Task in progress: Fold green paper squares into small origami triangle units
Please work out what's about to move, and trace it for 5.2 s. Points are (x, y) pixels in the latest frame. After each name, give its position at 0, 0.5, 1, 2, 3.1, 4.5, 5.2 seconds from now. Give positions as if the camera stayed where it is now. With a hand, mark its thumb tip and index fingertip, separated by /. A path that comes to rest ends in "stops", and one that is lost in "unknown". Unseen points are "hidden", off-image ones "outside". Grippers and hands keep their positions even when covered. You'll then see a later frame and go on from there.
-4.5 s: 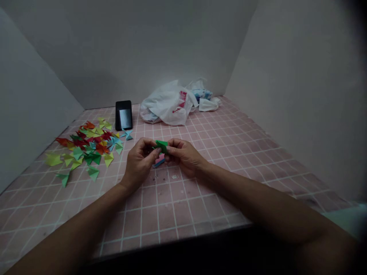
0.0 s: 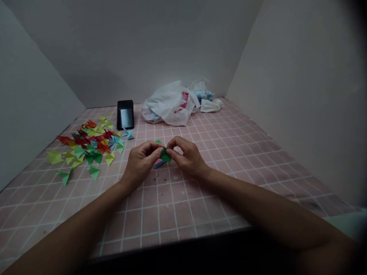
green folded origami paper: (165, 154) (167, 155) (165, 153) (162, 151) (163, 153) (162, 151) (161, 144)
left hand: (165, 149)/(164, 151) (168, 151)/(165, 151) (164, 146)/(161, 150) (163, 146)/(158, 150) (165, 148)/(162, 152) (159, 141)/(156, 142) (164, 148)/(159, 150)
right hand: (166, 149)/(170, 152) (167, 149)/(171, 153) (168, 142)/(170, 148) (164, 155)/(167, 160) (160, 154)/(164, 162) (163, 152)/(168, 161) (166, 146)/(169, 150)

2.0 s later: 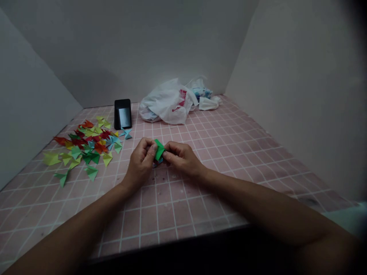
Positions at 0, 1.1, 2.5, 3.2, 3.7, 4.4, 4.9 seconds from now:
green folded origami paper: (159, 150) (160, 152) (160, 150) (159, 143) stops
left hand: (160, 145)/(156, 149) (163, 147)/(159, 152) (156, 141)/(153, 141) (161, 147)/(157, 149) (159, 145)/(155, 145) (162, 147)/(156, 146) (162, 147)/(158, 148)
right hand: (162, 155)/(165, 160) (157, 153)/(162, 161) (160, 151)/(165, 160) (164, 145)/(167, 149) (164, 148)/(169, 146) (163, 149)/(165, 149) (163, 146)/(162, 153)

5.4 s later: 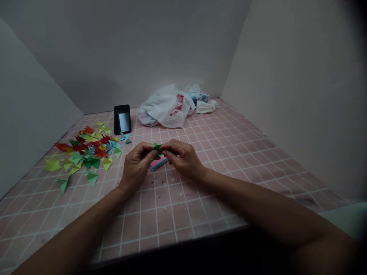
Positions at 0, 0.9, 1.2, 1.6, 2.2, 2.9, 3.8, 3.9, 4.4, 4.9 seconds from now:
left hand: (160, 151)/(157, 150) (160, 152)/(156, 151) (159, 150)/(157, 152) (159, 151)/(155, 152) (160, 148)/(158, 156) (164, 154)/(160, 157) (161, 149)/(159, 153) (161, 149)/(159, 153) (161, 150)/(161, 157) (163, 153)/(162, 157)
right hand: (161, 152)/(157, 154) (161, 154)/(166, 157) (161, 154)/(165, 153) (158, 155)/(160, 156) (161, 155)/(164, 159) (162, 149)/(168, 152) (163, 143)/(165, 152) (162, 144)/(165, 151) (161, 147)/(163, 150) (160, 153)/(164, 156)

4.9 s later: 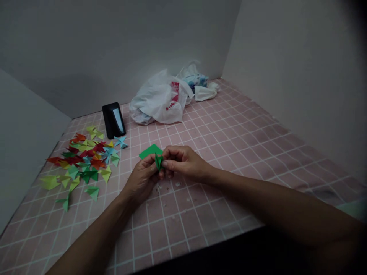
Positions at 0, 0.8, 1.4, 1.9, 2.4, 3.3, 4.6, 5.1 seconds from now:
left hand: (162, 162)/(162, 164) (159, 162)/(155, 156) (160, 162)/(158, 159) (161, 163)/(159, 160) (157, 162)/(157, 163) (155, 162)/(155, 162) (156, 159)/(158, 157) (156, 159)/(156, 162)
right hand: (159, 164)/(164, 166) (164, 162)/(170, 164) (163, 159)/(169, 160) (163, 161)/(167, 164) (163, 158)/(165, 159) (161, 160)/(160, 159) (165, 158)/(167, 162) (165, 160)/(167, 162)

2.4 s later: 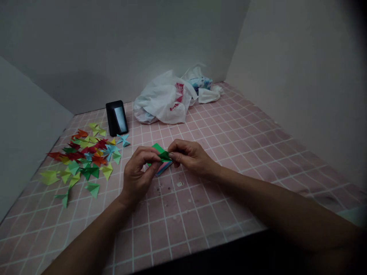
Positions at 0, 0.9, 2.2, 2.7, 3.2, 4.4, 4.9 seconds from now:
green folded origami paper: (165, 156) (162, 156) (163, 156) (163, 158) (165, 163) (164, 161) (159, 156)
left hand: (161, 161)/(161, 162) (159, 160)/(159, 160) (160, 158)/(162, 155) (159, 158)/(160, 161) (163, 160)/(164, 164) (169, 162)/(164, 169) (165, 160)/(163, 162)

